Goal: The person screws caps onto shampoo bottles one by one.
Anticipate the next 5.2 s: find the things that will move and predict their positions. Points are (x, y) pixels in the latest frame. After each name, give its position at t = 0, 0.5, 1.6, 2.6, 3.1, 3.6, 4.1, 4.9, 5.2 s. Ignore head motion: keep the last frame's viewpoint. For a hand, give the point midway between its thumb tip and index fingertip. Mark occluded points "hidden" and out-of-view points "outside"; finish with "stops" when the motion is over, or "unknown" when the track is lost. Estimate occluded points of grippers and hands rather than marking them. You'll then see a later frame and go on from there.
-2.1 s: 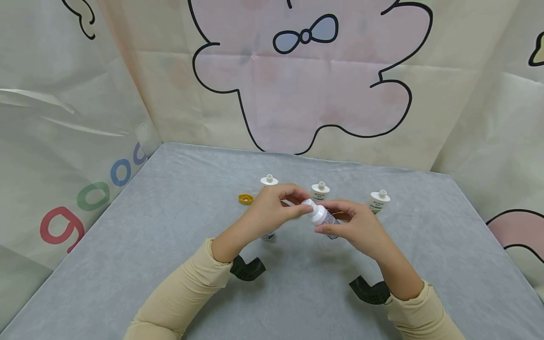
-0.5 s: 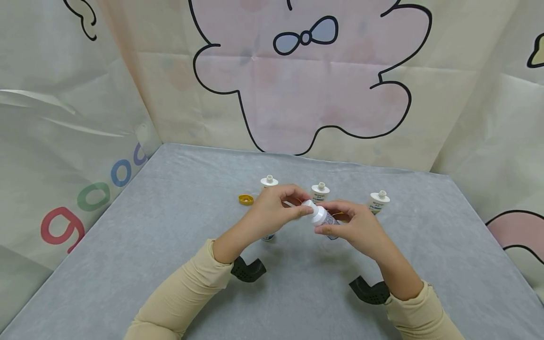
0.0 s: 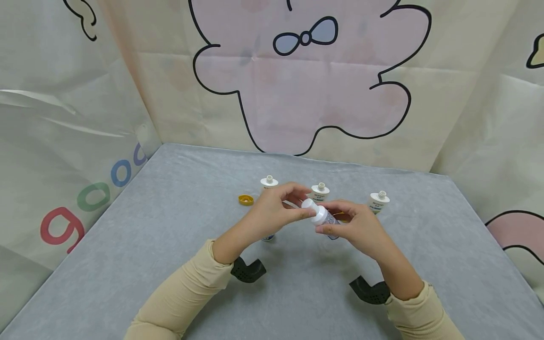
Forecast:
small white bottle: (327, 220) (329, 222) (335, 225) (334, 240) (328, 238) stops
small white screw cap: (310, 205) (311, 207) (317, 209) (334, 223) stops
yellow oval cap: (246, 200) (246, 200) (246, 200) (246, 200) (246, 200) (246, 200) (246, 200) (246, 198) (244, 186)
left hand: (317, 207) (318, 210) (325, 211) (345, 225) (330, 211) (256, 167) (248, 187) (252, 196) (250, 184)
right hand: (321, 219) (321, 220) (325, 223) (332, 234) (339, 218) (309, 188) (279, 182) (269, 189) (278, 185)

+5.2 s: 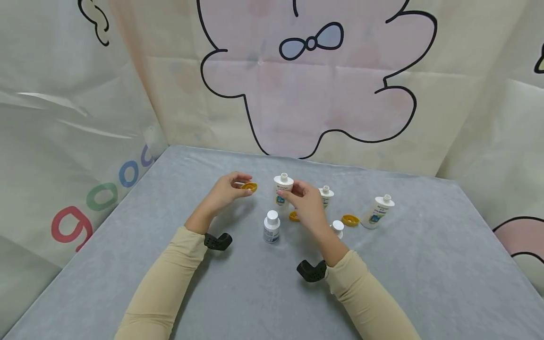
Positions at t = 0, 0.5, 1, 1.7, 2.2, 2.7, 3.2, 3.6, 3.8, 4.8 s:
white shampoo bottle: (283, 192) (303, 203) (305, 207) (304, 210) (307, 216) (307, 219) stops
yellow oval cap: (249, 188) (268, 184) (280, 192) (281, 186) (288, 192) (291, 197) (291, 201) stops
left hand: (255, 186) (273, 184) (287, 187) (288, 187) (292, 194) (295, 198) (296, 202) (297, 198) (295, 189) (294, 193)
right hand: (283, 188) (304, 197) (306, 206) (303, 206) (300, 209) (300, 212) stops

